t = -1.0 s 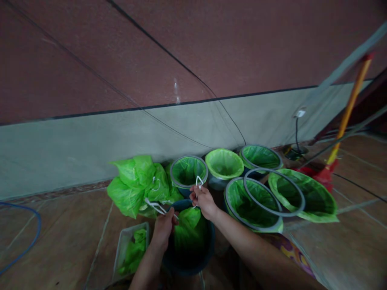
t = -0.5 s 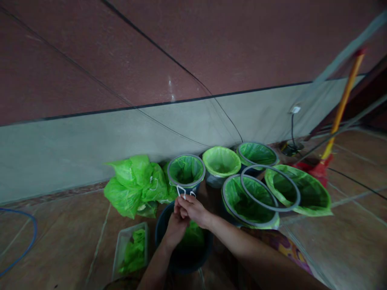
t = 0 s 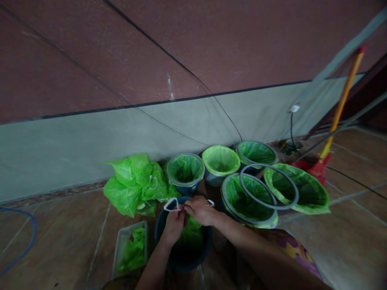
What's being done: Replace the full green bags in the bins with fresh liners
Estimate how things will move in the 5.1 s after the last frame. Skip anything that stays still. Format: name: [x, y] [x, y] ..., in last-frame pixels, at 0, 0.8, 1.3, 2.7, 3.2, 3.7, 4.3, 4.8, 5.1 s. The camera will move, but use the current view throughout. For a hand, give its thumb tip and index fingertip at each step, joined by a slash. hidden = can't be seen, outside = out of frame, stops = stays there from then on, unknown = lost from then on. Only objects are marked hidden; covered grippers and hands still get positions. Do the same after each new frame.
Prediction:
left hand: [187, 209]/[187, 214] [184, 213]/[182, 214] [182, 214]/[184, 215] [184, 212]/[185, 218] [184, 215]/[185, 221] [181, 204]/[180, 212] [189, 208]/[189, 210] [187, 209]/[184, 208] [184, 210]/[182, 209]
right hand: [185, 208]/[186, 213] [187, 213]/[187, 216] [184, 211]/[179, 213] [194, 204]/[196, 211] [191, 206]/[193, 211] unknown

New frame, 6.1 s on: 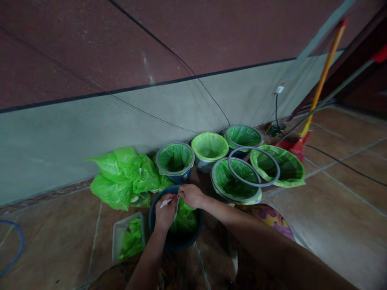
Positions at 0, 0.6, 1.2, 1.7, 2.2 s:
full green bag with white drawstring: [184, 217] [182, 214] [182, 222] [178, 216] [175, 232]
left hand: [175, 197]/[178, 199] [169, 201]/[173, 204] [176, 205]/[177, 196] unknown
right hand: [182, 196]/[179, 199] [191, 190]/[185, 187] [186, 207]/[182, 207] [174, 202]/[171, 181] [175, 218]/[172, 213]

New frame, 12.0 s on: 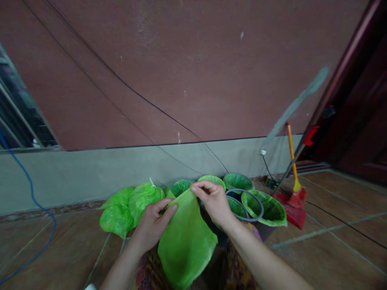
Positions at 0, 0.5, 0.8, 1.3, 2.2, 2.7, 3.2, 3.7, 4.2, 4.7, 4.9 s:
fresh green bin liner: [185, 240] [181, 213] [177, 210] [176, 212] [202, 199] [192, 205] [206, 212] [207, 218] [201, 215] [202, 216] [197, 219]
left hand: [177, 207]/[180, 211] [143, 205]/[143, 202] [132, 195]/[131, 199] [156, 184]/[156, 186] [144, 211]/[142, 207] [127, 199]/[130, 199] unknown
right hand: [191, 188]/[191, 190] [240, 153]/[240, 157] [243, 157]/[244, 157] [215, 170]/[212, 161] [238, 140]/[237, 143] [240, 150]/[241, 153] [243, 152]/[243, 153] [244, 152]/[244, 154] [245, 155]/[245, 157] [168, 196]/[165, 190] [174, 187]/[172, 191]

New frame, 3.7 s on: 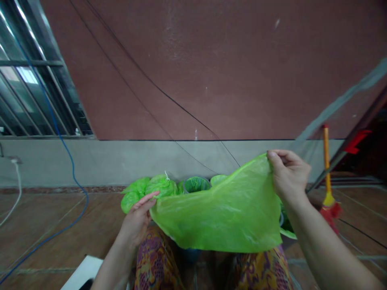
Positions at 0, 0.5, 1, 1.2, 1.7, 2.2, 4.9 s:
fresh green bin liner: [224, 213] [218, 209] [219, 211] [213, 213] [221, 192] [214, 192] [169, 219]
left hand: [159, 200]/[160, 193] [154, 199]/[152, 192] [185, 189]/[183, 186] [194, 193]/[191, 185] [175, 209]/[177, 208] [159, 202]/[160, 198] unknown
right hand: [269, 152]/[269, 154] [270, 156]/[269, 158] [187, 187]/[184, 182] [193, 179]/[191, 183] [254, 153]/[253, 156] [269, 173]/[268, 175] [212, 199]/[208, 184]

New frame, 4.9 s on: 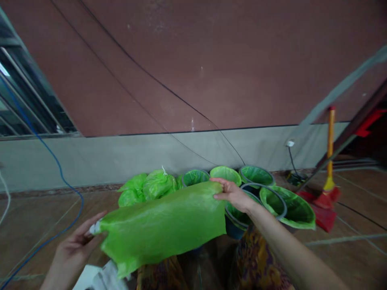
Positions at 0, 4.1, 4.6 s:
fresh green bin liner: [166, 226] [195, 222] [194, 222]
right hand: [214, 199]/[209, 181] [210, 208]/[210, 203] [200, 204]/[198, 206]

